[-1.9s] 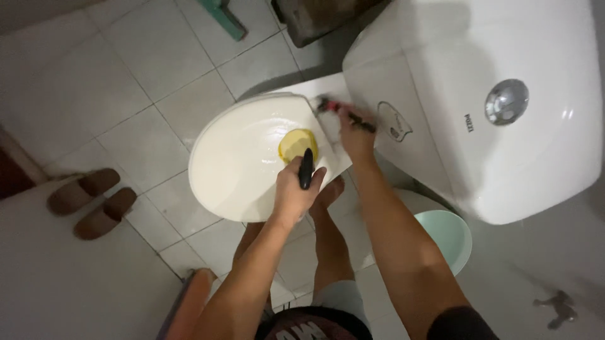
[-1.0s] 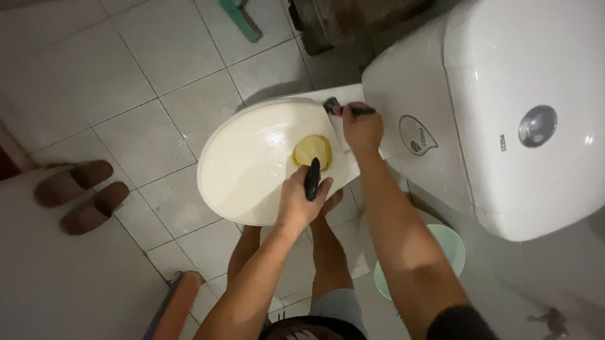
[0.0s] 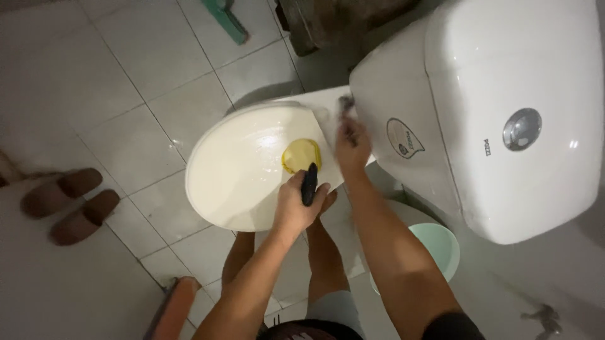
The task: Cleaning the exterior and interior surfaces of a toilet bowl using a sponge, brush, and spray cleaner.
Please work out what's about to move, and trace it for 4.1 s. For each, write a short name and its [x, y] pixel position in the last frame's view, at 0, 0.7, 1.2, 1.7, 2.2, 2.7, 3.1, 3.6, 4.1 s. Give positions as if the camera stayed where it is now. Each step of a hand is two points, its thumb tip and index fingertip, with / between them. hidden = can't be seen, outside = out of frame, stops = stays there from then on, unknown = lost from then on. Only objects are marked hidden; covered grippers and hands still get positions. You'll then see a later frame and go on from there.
black brush with red collar: [348, 124] [350, 136] [343, 149] [371, 174] [361, 191] [363, 173] [366, 163] [353, 144] [337, 110]
spray bottle with black trigger head: [309, 184] [312, 183] [316, 186] [324, 193] [329, 202] [331, 199] [333, 202] [323, 203] [310, 197]
left hand: [327, 185]/[311, 185] [330, 186]/[316, 183] [335, 188]/[320, 184] [339, 194]/[322, 198] [343, 206]/[334, 201] [347, 205]/[330, 204] [352, 214]/[333, 210] [341, 210]/[327, 201] [326, 205]/[312, 201]
right hand: [346, 122]/[347, 114] [349, 140]/[353, 143] [346, 150]/[345, 146] [365, 173]/[362, 173] [355, 191]/[360, 190] [361, 174]/[360, 184] [360, 162]/[360, 161] [351, 147]/[356, 133] [338, 113]/[335, 113]

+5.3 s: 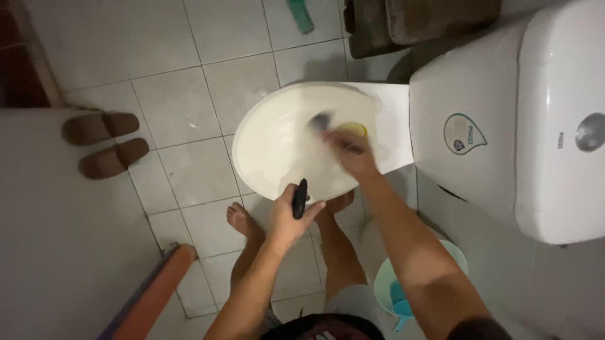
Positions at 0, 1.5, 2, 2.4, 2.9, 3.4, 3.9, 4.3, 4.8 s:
black brush with red collar: [337, 139] [361, 190] [337, 195] [398, 161] [402, 152] stops
round yellow and gray sponge: [351, 134] [351, 134] [351, 134] [351, 134] [354, 132] [332, 172] [338, 170] [360, 138] [335, 161]
spray bottle with black trigger head: [300, 198] [298, 222] [292, 223] [306, 213] [313, 201] [314, 207] [307, 204] [303, 209] [301, 200]
left hand: [325, 202]/[302, 201] [315, 237]/[296, 221] [310, 238]/[290, 224] [327, 224]/[307, 212] [336, 208]/[316, 200] [333, 218]/[316, 208] [328, 217]/[307, 213] [327, 217]/[306, 209] [320, 205]/[305, 199]
right hand: [346, 130]/[349, 130] [345, 197]/[347, 192] [339, 191]/[341, 187] [399, 170]/[396, 155] [347, 147]/[354, 133] [337, 184]/[339, 172] [341, 169]/[336, 166] [319, 160]/[350, 135] [316, 169]/[334, 141]

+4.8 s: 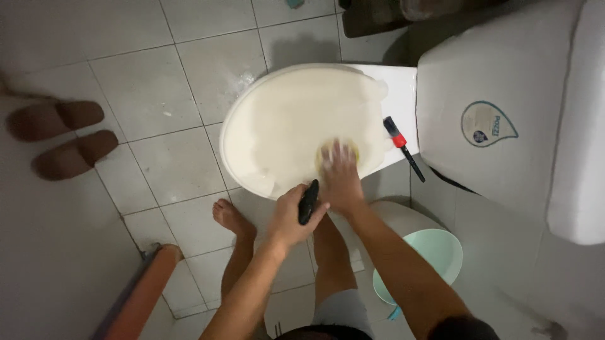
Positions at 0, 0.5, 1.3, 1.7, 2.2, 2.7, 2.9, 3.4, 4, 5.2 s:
round yellow and gray sponge: [337, 156] [357, 131] [341, 93] [317, 72] [253, 90] [224, 114] [221, 101] [345, 131] [369, 92] [372, 168]
spray bottle with black trigger head: [308, 201] [278, 187] [262, 193] [246, 197] [227, 203] [214, 211] [217, 211] [249, 209] [284, 208] [303, 211]
left hand: [330, 206]/[312, 200] [292, 188]/[282, 187] [275, 190]/[268, 192] [262, 194]/[254, 196] [241, 201]/[235, 200] [226, 206]/[220, 207] [229, 210]/[222, 211] [262, 207]/[254, 203] [299, 204]/[290, 199] [317, 205]/[309, 198]
right hand: [319, 165]/[339, 134] [319, 157]/[338, 121] [310, 118]/[342, 85] [292, 99]/[323, 68] [255, 104]/[276, 67] [239, 156]/[231, 120] [237, 124]/[246, 94] [339, 138]/[352, 117] [360, 103]/[384, 88] [363, 163]/[374, 154]

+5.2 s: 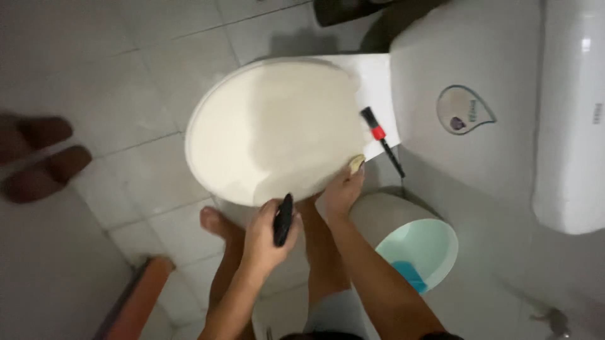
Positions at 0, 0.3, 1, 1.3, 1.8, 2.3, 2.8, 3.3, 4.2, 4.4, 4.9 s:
round yellow and gray sponge: [356, 164] [351, 119] [292, 159] [219, 115] [219, 163] [294, 157] [309, 145] [229, 174] [204, 102] [223, 170] [309, 153]
spray bottle with black trigger head: [283, 220] [276, 217] [191, 242] [184, 242] [184, 242] [206, 230] [214, 242] [209, 245] [218, 236] [209, 229] [203, 204]
left hand: [297, 212]/[288, 205] [291, 218]/[282, 210] [204, 236]/[195, 226] [196, 238]/[187, 232] [195, 236]/[187, 232] [218, 236]/[209, 223] [243, 241]/[227, 224] [221, 238]/[213, 232] [231, 229]/[222, 226] [224, 228]/[214, 220] [219, 198]/[194, 189]
right hand: [349, 158]/[361, 146] [340, 133]/[355, 120] [271, 166]/[279, 147] [225, 129]/[225, 105] [236, 188]/[222, 168] [284, 184]/[273, 165] [294, 178]/[295, 152] [236, 194]/[217, 177] [196, 120]/[199, 90] [223, 204]/[212, 180] [282, 175]/[281, 154]

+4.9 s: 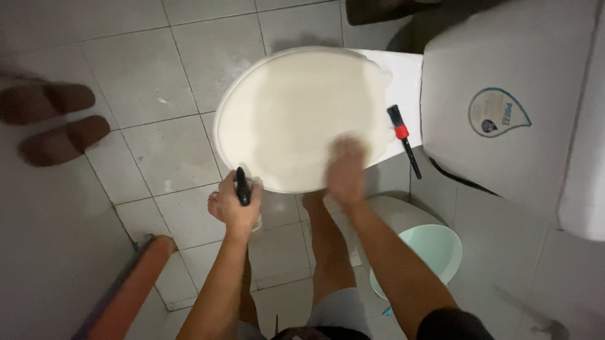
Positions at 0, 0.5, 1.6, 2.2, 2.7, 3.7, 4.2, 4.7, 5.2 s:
black brush with red collar: [405, 141] [405, 141] [416, 155] outside outside stops
round yellow and gray sponge: [348, 150] [379, 124] hidden outside outside outside outside outside outside
spray bottle with black trigger head: [243, 186] [230, 159] [293, 237] outside outside outside outside outside outside
cream oval toilet lid: [302, 120] [315, 127] [368, 161] [520, 164] [500, 188] stops
left hand: [260, 182]/[236, 170] [242, 159]/[224, 150] [322, 226]/[303, 205] outside outside outside outside outside outside
right hand: [318, 168]/[321, 148] [353, 132]/[374, 112] [409, 175]/[416, 172] outside outside outside outside outside outside/[448, 334]

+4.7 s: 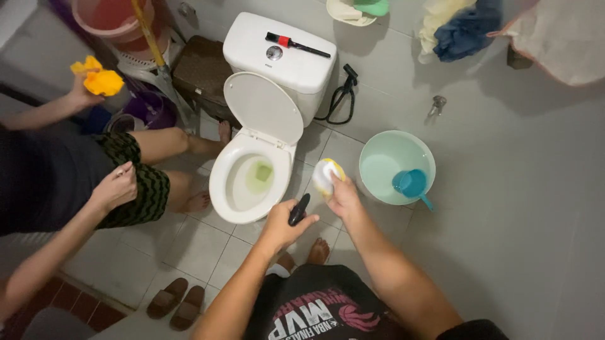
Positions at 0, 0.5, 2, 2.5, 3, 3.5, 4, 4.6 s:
round yellow and gray sponge: [328, 177] [323, 165] [311, 106] [305, 83] [298, 73] [291, 79] [316, 105] [314, 102]
spray bottle with black trigger head: [299, 210] [283, 199] [283, 128] [283, 132] [286, 132] [290, 131] [285, 139] [272, 143]
left hand: [318, 218]/[301, 219] [300, 206]/[281, 208] [301, 122]/[288, 132] [298, 126]/[286, 134] [303, 129]/[291, 137] [306, 126]/[292, 130] [304, 137]/[289, 150] [290, 139]/[279, 149]
right hand: [329, 171]/[323, 167] [335, 153]/[327, 154] [314, 113]/[299, 97] [304, 95]/[291, 84] [304, 93]/[293, 81] [305, 105]/[291, 96] [326, 125]/[312, 114] [325, 122]/[309, 111]

